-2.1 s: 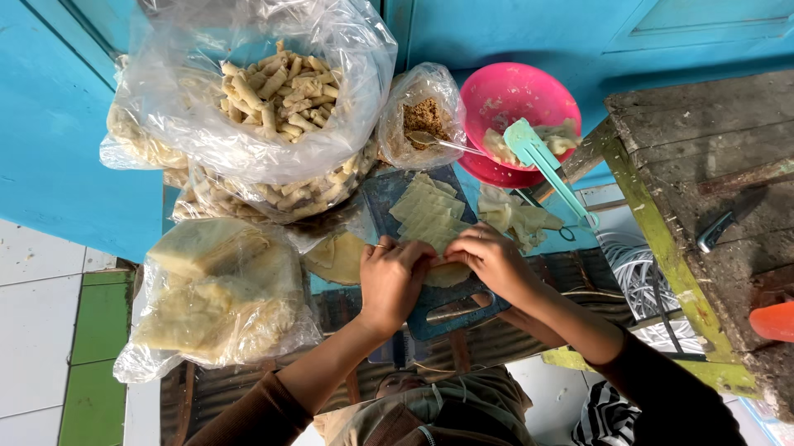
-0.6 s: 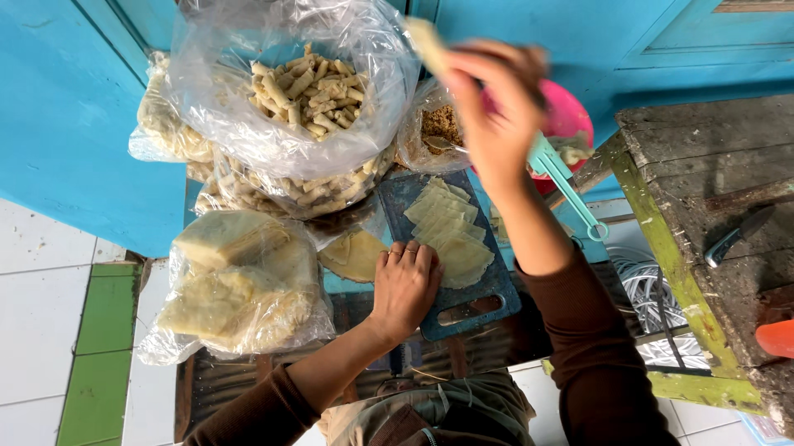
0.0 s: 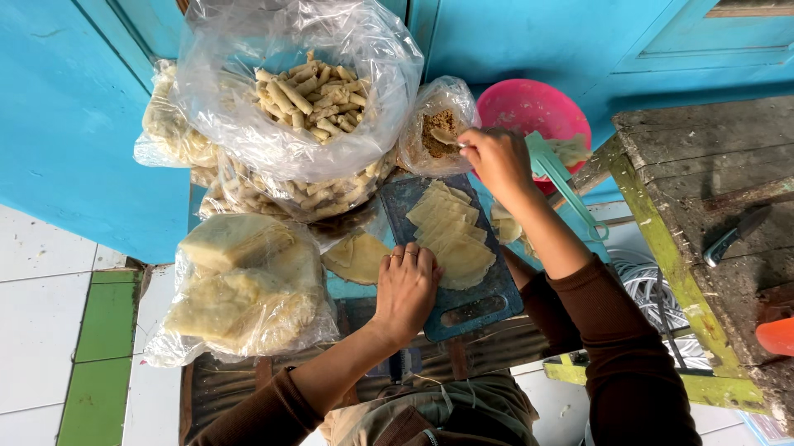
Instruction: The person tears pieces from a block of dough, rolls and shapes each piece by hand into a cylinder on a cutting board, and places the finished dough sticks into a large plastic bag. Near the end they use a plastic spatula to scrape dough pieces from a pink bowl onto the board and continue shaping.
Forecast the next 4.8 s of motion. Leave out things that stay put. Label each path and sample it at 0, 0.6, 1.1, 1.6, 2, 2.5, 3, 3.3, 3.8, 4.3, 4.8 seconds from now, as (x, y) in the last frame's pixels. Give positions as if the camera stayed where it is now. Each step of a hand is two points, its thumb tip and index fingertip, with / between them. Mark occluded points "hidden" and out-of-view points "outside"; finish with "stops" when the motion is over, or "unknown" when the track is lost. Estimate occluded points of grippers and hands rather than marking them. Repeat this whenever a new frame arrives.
small clear plastic spoon: (452, 140) (459, 140) (455, 147) (476, 215) (478, 262) (480, 263) (479, 264) (474, 168) (458, 154) stops
left hand: (439, 269)/(429, 265) (447, 269)/(437, 260) (446, 271)/(438, 255) (455, 280)/(436, 251) (464, 280)/(437, 249) (473, 290)/(437, 250) (441, 266)/(434, 250) (438, 273)/(438, 251) (442, 293)/(444, 257) (447, 286)/(451, 279) (446, 286)/(451, 280)
right hand: (459, 148)/(460, 140) (472, 144)/(468, 135) (460, 147)/(460, 139) (496, 225)/(491, 212) (496, 273)/(493, 258) (504, 280)/(496, 259) (500, 270)/(495, 258) (495, 179)/(493, 170) (487, 255)/(498, 246) (478, 271)/(483, 258) (477, 272)/(480, 258)

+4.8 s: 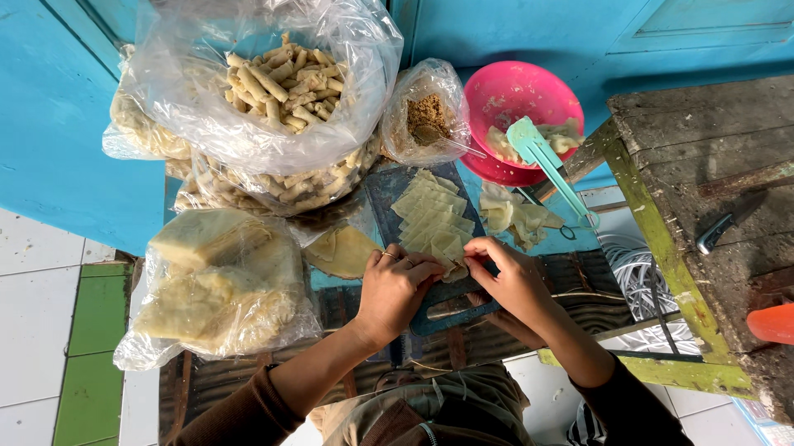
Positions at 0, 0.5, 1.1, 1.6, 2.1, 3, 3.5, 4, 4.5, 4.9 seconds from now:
rolled dough stick: (453, 269) (451, 269) (451, 271) (442, 263) (444, 260) (444, 256) (447, 255) (443, 253) (438, 248) (438, 245)
left hand: (433, 278)/(438, 272) (434, 280)/(439, 272) (433, 279)/(440, 271) (434, 262)/(432, 258) (431, 260)/(433, 256) (439, 253)/(431, 251) (439, 252)/(429, 251) (437, 250)/(422, 246) stops
right hand: (466, 263)/(468, 249) (464, 269)/(469, 246) (464, 272)/(457, 261) (452, 274)/(449, 261) (448, 258)/(458, 247) (451, 251)/(454, 246) (463, 264)/(457, 250) (451, 252)/(457, 244) (446, 244)/(448, 237) (449, 246)/(449, 236)

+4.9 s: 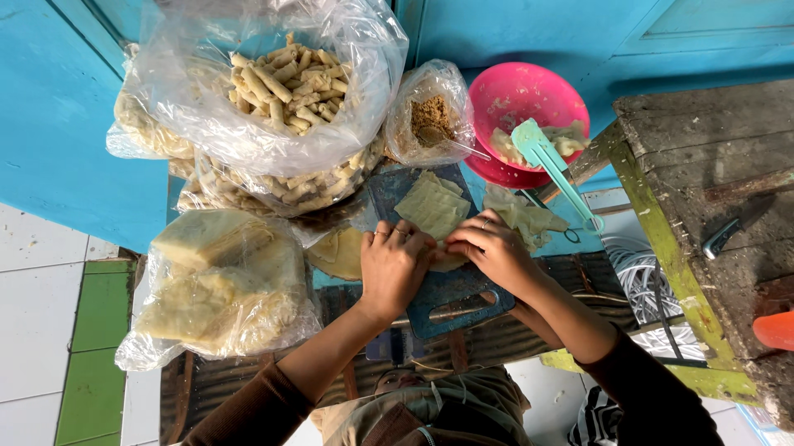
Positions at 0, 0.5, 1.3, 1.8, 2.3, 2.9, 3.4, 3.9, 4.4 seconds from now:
small clear plastic spoon: (449, 142) (449, 142) (449, 142) (448, 138) (446, 135) (467, 176) (466, 246) (474, 231) (445, 143)
rolled dough stick: (440, 247) (435, 241) (372, 21) (297, 95) stops
left hand: (436, 254)/(428, 246) (431, 242)/(418, 232) (421, 251)/(407, 249) (430, 255)/(420, 252) (431, 256)/(421, 248) (439, 267)/(422, 235) stops
right hand: (452, 248)/(452, 237) (455, 251)/(445, 239) (406, 54)/(414, 36) (460, 151)/(458, 133) (456, 142)/(452, 134) (492, 190)/(486, 176) (488, 256)/(484, 243) (496, 247)/(491, 234) (458, 210)/(467, 208)

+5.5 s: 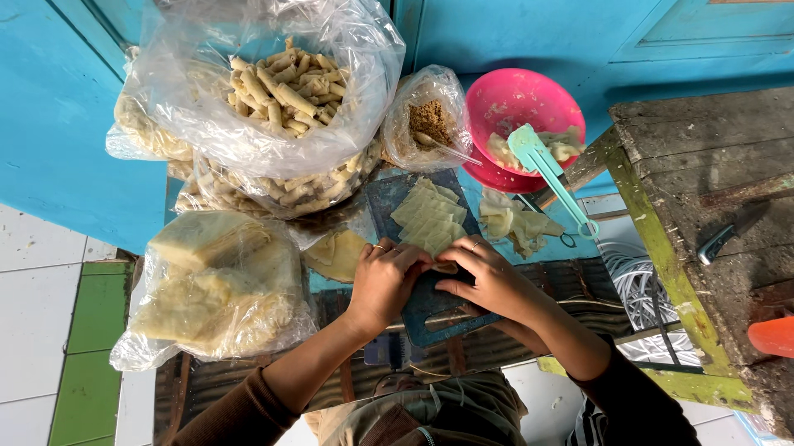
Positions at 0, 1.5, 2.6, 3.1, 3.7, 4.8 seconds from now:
right hand: (442, 287)/(442, 262) (449, 257)/(450, 247) (460, 262)/(477, 248) (466, 253)/(470, 237) (447, 262)/(451, 250) (446, 255)/(445, 248)

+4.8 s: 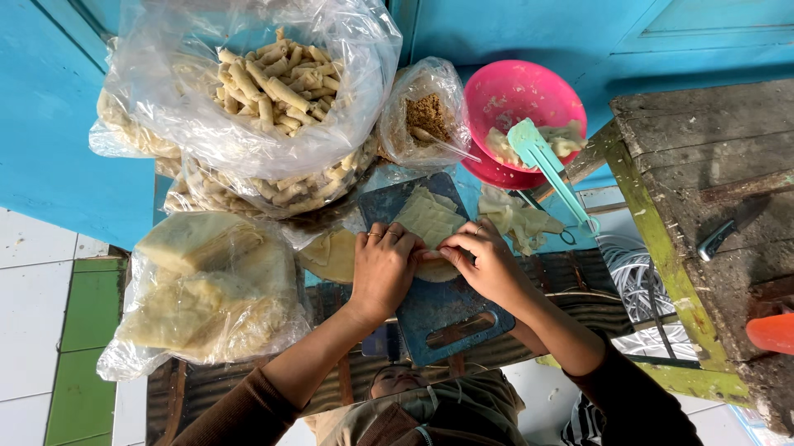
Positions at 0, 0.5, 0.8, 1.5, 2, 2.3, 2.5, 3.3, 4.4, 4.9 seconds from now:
small clear plastic spoon: (440, 144) (440, 144) (440, 144) (440, 144) (439, 139) (446, 138) (447, 133) (449, 129) (471, 257) (466, 131)
rolled dough stick: (429, 254) (430, 248) (458, 239) (397, 19) hidden hidden hidden hidden hidden hidden
left hand: (428, 252)/(418, 248) (431, 263)/(412, 237) (441, 269)/(423, 236) (421, 255)/(405, 243) (418, 258)/(405, 251) (420, 259)/(409, 254) (417, 259)/(411, 254) (423, 261)/(414, 242) (436, 274)/(414, 239) (416, 260)/(414, 239)
right hand: (444, 253)/(443, 246) (455, 253)/(442, 241) (475, 242)/(466, 230) (422, 43)/(434, 35) (452, 147)/(461, 136) (457, 144)/(464, 136) (468, 136)/(464, 128) (466, 130)/(465, 119) (501, 266)/(498, 257) (490, 138)/(493, 125)

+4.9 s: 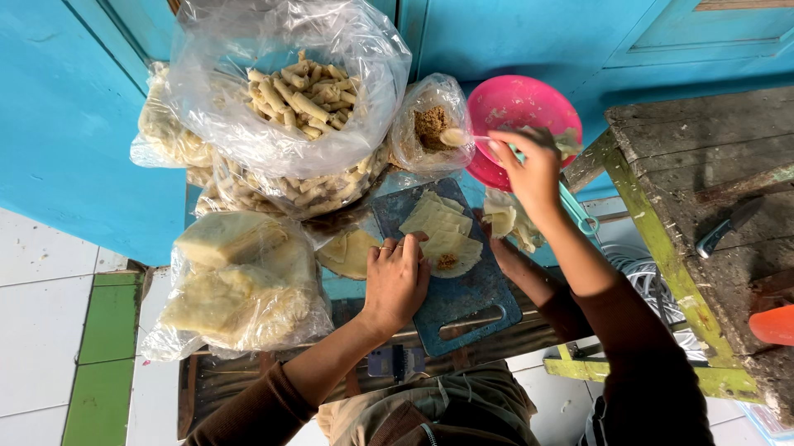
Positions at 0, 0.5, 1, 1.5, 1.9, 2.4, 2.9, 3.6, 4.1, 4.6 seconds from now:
small clear plastic spoon: (470, 138) (450, 150) stops
left hand: (426, 260)/(424, 239) (428, 263)/(430, 239) (426, 279)/(431, 246) (435, 280)/(436, 253) (430, 261)/(428, 258) (435, 259)/(432, 256) (436, 260)/(433, 252) (434, 249)/(430, 249) (436, 248)/(420, 246) (435, 256)/(431, 253)
right hand: (492, 145)/(495, 133) (464, 208)/(479, 206) (464, 248)/(473, 236) (456, 256)/(452, 250) (445, 273)/(445, 258) (450, 255)/(456, 248) (450, 254)/(451, 245) (457, 261)/(455, 245) (451, 253)/(450, 245) (445, 259)/(447, 251)

